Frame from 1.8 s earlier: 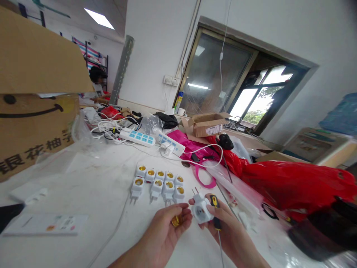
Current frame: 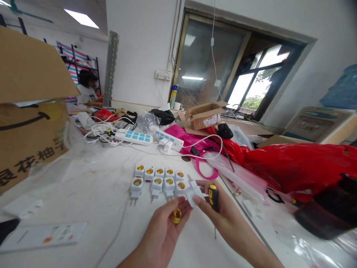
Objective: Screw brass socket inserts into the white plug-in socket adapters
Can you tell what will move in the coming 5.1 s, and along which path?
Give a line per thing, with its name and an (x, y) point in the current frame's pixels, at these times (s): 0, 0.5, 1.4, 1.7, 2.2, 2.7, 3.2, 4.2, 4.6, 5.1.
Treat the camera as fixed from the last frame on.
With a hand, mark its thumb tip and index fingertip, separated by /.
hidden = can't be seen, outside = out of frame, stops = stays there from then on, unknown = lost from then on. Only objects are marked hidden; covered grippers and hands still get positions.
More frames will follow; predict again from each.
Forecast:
white plug-in socket adapter: (194, 194) (190, 198) (195, 202) (199, 202) (188, 204) (189, 212) (191, 210) (192, 202) (193, 198) (187, 133)
brass threaded socket insert: (176, 216) (177, 218) (178, 222) (179, 224) (183, 225) (182, 226) (183, 227) (182, 227) (180, 219) (182, 150)
black and yellow screwdriver: (214, 200) (211, 213) (219, 204) (224, 200) (203, 203) (213, 214) (214, 208) (220, 204) (214, 197) (220, 127)
left hand: (180, 201)/(182, 195) (179, 202)/(179, 197) (184, 204)/(186, 199) (185, 205)/(188, 202) (182, 207)/(183, 202) (181, 204)/(187, 205) (184, 205)/(188, 201) (183, 204)/(189, 202) (185, 199)/(188, 194) (182, 133)/(184, 128)
right hand: (193, 198)/(196, 193) (189, 207)/(198, 210) (198, 212)/(202, 194) (203, 210)/(202, 191) (189, 213)/(184, 195) (197, 210)/(209, 205) (193, 215)/(194, 197) (194, 202)/(200, 195) (196, 186)/(204, 194) (210, 117)/(207, 133)

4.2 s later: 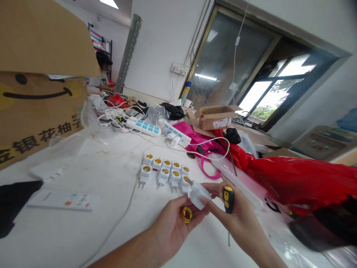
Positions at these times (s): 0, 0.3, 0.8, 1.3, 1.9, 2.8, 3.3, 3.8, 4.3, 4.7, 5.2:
white plug-in socket adapter: (199, 195) (201, 191) (206, 130) (199, 111) (216, 113) (187, 167) (204, 206) (218, 213) (210, 217) hidden hidden
brass threaded socket insert: (186, 214) (187, 207) (197, 145) (193, 127) (203, 130) (178, 181) (189, 215) (185, 210) (182, 202) (186, 205) (187, 204)
black and yellow screwdriver: (229, 201) (223, 194) (243, 129) (274, 118) (244, 122) (200, 171) (217, 216) (232, 221) (230, 219) (211, 210) (205, 201)
left hand: (190, 195)/(195, 194) (193, 191)/(196, 187) (200, 129)/(202, 125) (192, 110)/(197, 110) (204, 113)/(213, 113) (183, 169)/(182, 168) (197, 191)/(199, 191) (197, 198)/(199, 195) (190, 196)/(194, 188) (194, 194)/(200, 188) (196, 194)/(201, 189)
right hand: (203, 195)/(207, 190) (207, 181)/(212, 190) (236, 117)/(226, 133) (298, 99)/(258, 112) (226, 109)/(221, 111) (186, 172)/(186, 168) (198, 214)/(203, 201) (215, 202)/(220, 227) (212, 209)/(226, 230) (200, 214)/(189, 209) (199, 211)/(187, 205)

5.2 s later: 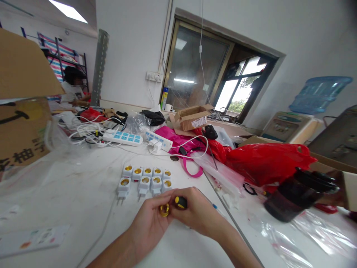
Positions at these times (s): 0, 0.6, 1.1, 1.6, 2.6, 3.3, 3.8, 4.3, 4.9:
black and yellow screwdriver: (181, 203) (182, 202) (183, 201) (190, 196) (183, 202) (186, 204) (186, 204) (180, 209) (175, 207)
right hand: (176, 213)/(164, 211) (172, 208)/(165, 209) (173, 205)/(164, 206) (177, 195)/(176, 196) (174, 201)/(166, 208) (171, 204)/(170, 210) (169, 201)/(170, 208) (165, 202)/(162, 209) (161, 205)/(158, 212)

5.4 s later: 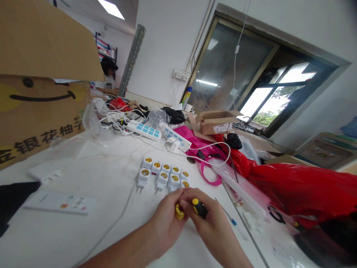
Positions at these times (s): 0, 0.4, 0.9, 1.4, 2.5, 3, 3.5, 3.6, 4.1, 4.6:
black and yellow screwdriver: (200, 208) (197, 210) (197, 225) (200, 211) (200, 216) (201, 213) (199, 212) (199, 211) (198, 211) (197, 214)
left hand: (183, 189)/(190, 187) (181, 188)/(191, 190) (176, 184)/(184, 186) (175, 186)/(185, 190) (183, 188)/(188, 191) (184, 190)/(191, 192) (181, 188)/(190, 189) (181, 187)/(190, 189) stops
right hand: (182, 202)/(179, 205) (178, 202)/(176, 206) (181, 212)/(175, 207) (181, 200)/(178, 202) (184, 204)/(180, 207) (184, 203)/(182, 203) (181, 203)/(180, 202) (180, 203)/(180, 200) (180, 201)/(179, 201) (182, 206)/(179, 206)

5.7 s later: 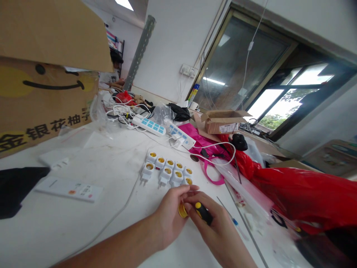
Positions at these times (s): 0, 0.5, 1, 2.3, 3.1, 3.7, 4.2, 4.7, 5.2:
brass threaded socket insert: (183, 211) (183, 206) (184, 206) (188, 215) (192, 208) (191, 206) stops
black and yellow screwdriver: (204, 214) (203, 209) (205, 205) (208, 213) (213, 215) (212, 214) (213, 213) (210, 221) (212, 221)
left hand: (190, 187)/(197, 188) (191, 192)/(192, 184) (187, 179)/(195, 182) (191, 186)/(202, 193) (192, 180)/(193, 206) (191, 180)/(192, 206) (192, 177)/(192, 204) stops
right hand: (186, 204)/(182, 205) (189, 201)/(181, 199) (190, 200)/(180, 196) (194, 212)/(185, 211) (202, 210)/(192, 211) (203, 208)/(195, 207) (204, 208)/(196, 206) (203, 217)/(192, 216) (205, 216)/(196, 215)

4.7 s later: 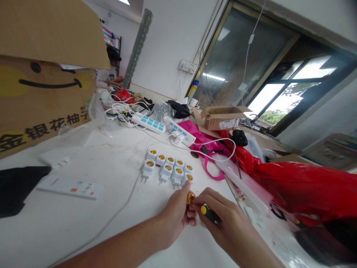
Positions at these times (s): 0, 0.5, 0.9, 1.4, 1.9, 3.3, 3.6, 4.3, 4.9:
brass threaded socket insert: (191, 198) (192, 199) (194, 201) (195, 202) (192, 199) (185, 192) (185, 190) stops
left hand: (191, 172)/(192, 198) (191, 173)/(194, 200) (194, 175)/(195, 201) (195, 176)/(196, 202) (187, 183)/(194, 198) (180, 179)/(186, 189) (180, 176)/(186, 187) stops
right hand: (204, 211)/(193, 211) (205, 210)/(197, 209) (206, 211)/(198, 214) (203, 210)/(200, 214) (201, 209)/(196, 210) (198, 216)/(193, 219) (194, 211)/(190, 213) (194, 209)/(191, 212) (195, 206)/(192, 209)

